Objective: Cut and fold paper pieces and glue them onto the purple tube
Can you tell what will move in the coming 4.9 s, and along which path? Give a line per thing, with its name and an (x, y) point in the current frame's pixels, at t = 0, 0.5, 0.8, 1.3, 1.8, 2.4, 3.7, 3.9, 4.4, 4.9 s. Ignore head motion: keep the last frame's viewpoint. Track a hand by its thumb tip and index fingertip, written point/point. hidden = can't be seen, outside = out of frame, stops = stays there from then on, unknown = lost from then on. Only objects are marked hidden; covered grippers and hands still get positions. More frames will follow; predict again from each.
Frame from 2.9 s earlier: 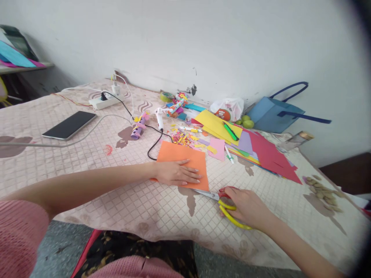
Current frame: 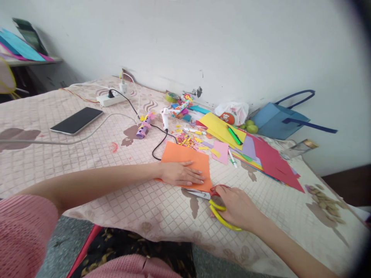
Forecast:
scissors with red and yellow handles: (211, 198) (208, 197) (206, 196) (204, 196) (202, 194) (200, 193) (193, 192) (190, 190) (188, 190) (185, 189)
right hand: (213, 208)/(216, 196) (210, 206)/(214, 196) (205, 208)/(210, 193) (203, 208)/(209, 195) (201, 207)/(206, 192) (199, 208)/(204, 191) (192, 203)/(199, 190) (190, 201)/(197, 190) (190, 199)/(195, 189) (186, 198)/(192, 188)

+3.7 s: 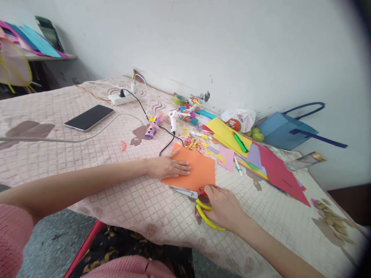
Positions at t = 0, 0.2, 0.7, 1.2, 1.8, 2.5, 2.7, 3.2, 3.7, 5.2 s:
scissors with red and yellow handles: (199, 197) (196, 195) (194, 194) (191, 194) (189, 193) (236, 176) (220, 164) (218, 156) (254, 143) (240, 161)
orange paper sheet: (191, 168) (191, 168) (191, 168) (191, 168) (191, 168) (191, 168) (191, 168) (195, 162) (228, 152) (228, 152)
orange paper strip: hidden hidden hidden hidden hidden (193, 188) (195, 188) (198, 187) (205, 178) (195, 168)
left hand: (179, 177)/(193, 176) (179, 177)/(193, 176) (179, 176)/(193, 176) (179, 177)/(192, 176) (179, 177)/(193, 176) (188, 184)/(191, 172) (186, 189)/(188, 178) (188, 184)/(191, 180) (194, 177)/(194, 177) (187, 167)/(181, 167)
right hand: (198, 208)/(204, 195) (196, 206)/(203, 195) (195, 204)/(201, 194) (192, 203)/(198, 193) (188, 205)/(196, 194) (231, 180)/(235, 182) (217, 167)/(217, 162) (217, 159)/(216, 154) (253, 145)/(255, 145) (206, 170)/(206, 172)

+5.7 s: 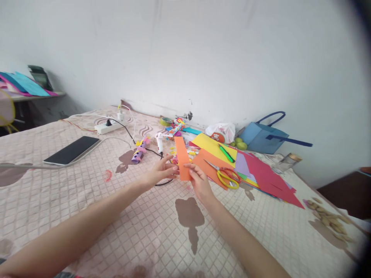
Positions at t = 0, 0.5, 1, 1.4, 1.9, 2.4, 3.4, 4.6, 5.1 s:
orange paper strip: (183, 159) (184, 174) (183, 171) (183, 172) (184, 172) (199, 171) (182, 179) (186, 175) (188, 175)
left hand: (178, 169)/(176, 156) (179, 180)/(183, 171) (181, 179)/(179, 179) (182, 179)/(176, 179) (183, 181)/(180, 180) (181, 180)/(179, 175) (179, 182)/(184, 177) (182, 180)/(177, 180) (180, 176)/(174, 172)
right hand: (190, 171)/(187, 168) (187, 186)/(184, 174) (185, 180)/(186, 179) (185, 180)/(186, 182) (187, 179)/(187, 180) (187, 182)/(185, 169) (192, 178)/(184, 171) (189, 181)/(184, 171) (187, 182)/(184, 172)

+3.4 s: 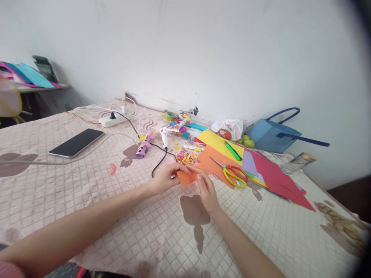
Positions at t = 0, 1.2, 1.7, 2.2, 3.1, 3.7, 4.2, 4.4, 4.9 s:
orange paper strip: (188, 176) (193, 172) (194, 172) (198, 168) (210, 210) (207, 214) stops
left hand: (184, 179)/(190, 174) (188, 176)/(182, 176) (186, 172)/(179, 168) (184, 168)/(179, 161) (187, 191)/(188, 179) (187, 187)/(184, 186) (188, 176)/(184, 185) (186, 168)/(184, 182) (187, 185)/(183, 186)
right hand: (199, 175)/(190, 167) (195, 178)/(190, 168) (194, 179)/(190, 169) (192, 187)/(189, 186) (188, 185)/(187, 192) (188, 187)/(190, 191) stops

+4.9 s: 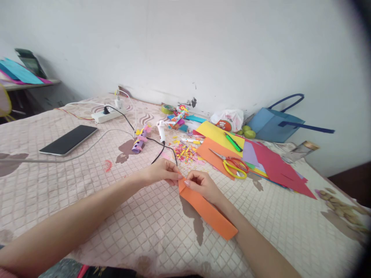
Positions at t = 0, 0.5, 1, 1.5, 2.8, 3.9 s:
orange paper strip: (206, 208) (206, 209) (204, 208) (203, 202) (201, 200) (202, 203)

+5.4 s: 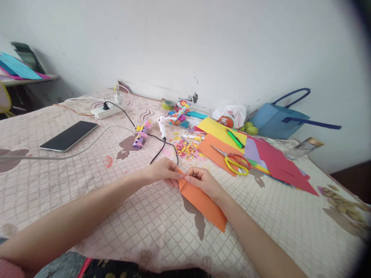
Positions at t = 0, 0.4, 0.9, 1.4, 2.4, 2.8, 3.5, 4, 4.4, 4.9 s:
left hand: (187, 178)/(184, 181) (187, 179)/(182, 182) (186, 176)/(181, 178) (187, 177)/(183, 179) (187, 177)/(180, 179) (188, 184)/(183, 187) (187, 182)/(182, 186) (187, 184)/(180, 185) (188, 186)/(181, 186) (188, 170)/(183, 179)

